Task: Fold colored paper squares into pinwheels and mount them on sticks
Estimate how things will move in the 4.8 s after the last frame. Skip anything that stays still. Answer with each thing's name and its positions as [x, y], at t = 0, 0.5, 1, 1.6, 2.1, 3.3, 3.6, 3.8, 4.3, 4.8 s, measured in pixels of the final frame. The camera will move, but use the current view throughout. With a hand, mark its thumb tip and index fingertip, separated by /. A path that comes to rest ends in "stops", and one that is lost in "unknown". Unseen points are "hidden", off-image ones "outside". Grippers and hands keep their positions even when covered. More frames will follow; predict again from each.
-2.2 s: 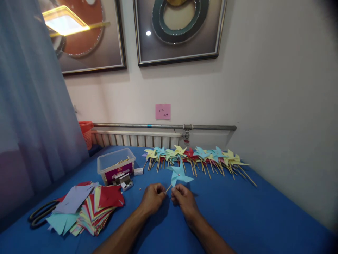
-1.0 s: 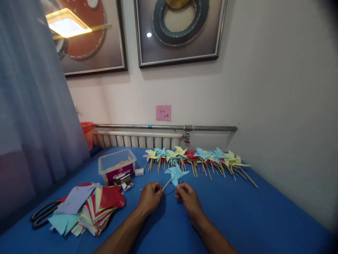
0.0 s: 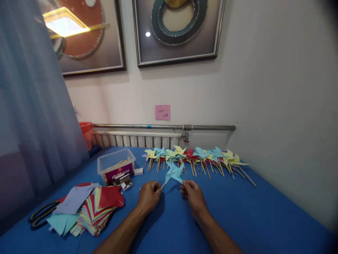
light blue paper pinwheel on a stick: [174, 173] [174, 173] [175, 174] [175, 176] [173, 173] [179, 172] [181, 173] [183, 173] [179, 173] [162, 155]
left hand: [159, 189]/[161, 191] [159, 189]/[160, 192] [159, 190]/[161, 193] [158, 189]/[160, 192] [159, 189]/[161, 191] [168, 193]/[168, 196] [169, 194]/[169, 197] [168, 193]/[168, 198] [165, 192]/[166, 197] [157, 172]/[158, 175]
right hand: [181, 179]/[183, 185] [179, 179]/[180, 187] [175, 183]/[176, 189] [187, 176]/[188, 183] [176, 182]/[178, 188] [169, 187]/[170, 195] [171, 187]/[172, 195] [171, 187]/[173, 195] [170, 189]/[170, 196] [168, 192]/[167, 199]

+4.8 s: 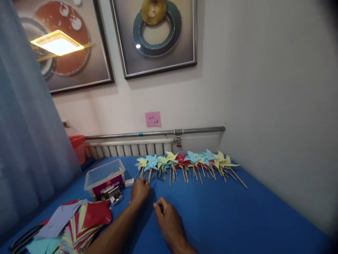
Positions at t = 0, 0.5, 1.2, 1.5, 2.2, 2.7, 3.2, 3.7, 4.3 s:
left hand: [148, 182]/[149, 185] [154, 171]/[153, 174] [155, 200]/[159, 204] [153, 192]/[154, 196] [143, 188]/[146, 188] [148, 195]/[150, 196] [151, 202]/[155, 200] [147, 195]/[150, 195] [94, 212]/[100, 211]
right hand: [156, 203]/[155, 211] [156, 204]/[155, 211] [155, 203]/[153, 204] [128, 239]/[130, 206] [141, 221]/[136, 211] [139, 226]/[133, 222] [148, 210]/[142, 208] [144, 218]/[139, 211] [144, 218]/[141, 220]

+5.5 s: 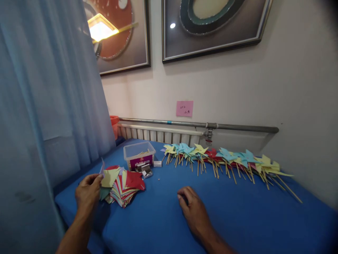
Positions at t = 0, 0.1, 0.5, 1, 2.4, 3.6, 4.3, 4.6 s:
lavender paper square: [102, 168] [102, 165] [154, 174] [195, 185] [192, 188] stops
left hand: [103, 174]/[101, 176] [104, 170]/[102, 172] [156, 176]/[155, 179] [197, 192]/[199, 194] [182, 181]/[185, 181] [183, 183]/[185, 184] [188, 183]/[185, 185] [186, 185]/[183, 187]
right hand: [179, 194]/[177, 197] [180, 193]/[177, 196] [183, 184]/[179, 187] unknown

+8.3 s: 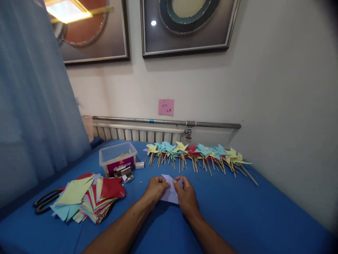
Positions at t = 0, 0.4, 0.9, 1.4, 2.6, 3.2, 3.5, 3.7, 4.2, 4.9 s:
lavender paper square: [171, 188] [171, 187] [171, 186] [171, 186] [167, 182] [168, 184] [166, 182] [168, 183] [169, 185] [170, 185]
right hand: [174, 179]/[174, 181] [171, 182]/[173, 179] [172, 182]/[174, 179] [172, 182]/[173, 179] [170, 181]/[170, 176] [171, 179]/[171, 177] [170, 180]/[169, 178] [169, 180]/[170, 180] [169, 181]/[171, 179] [170, 183]/[173, 181]

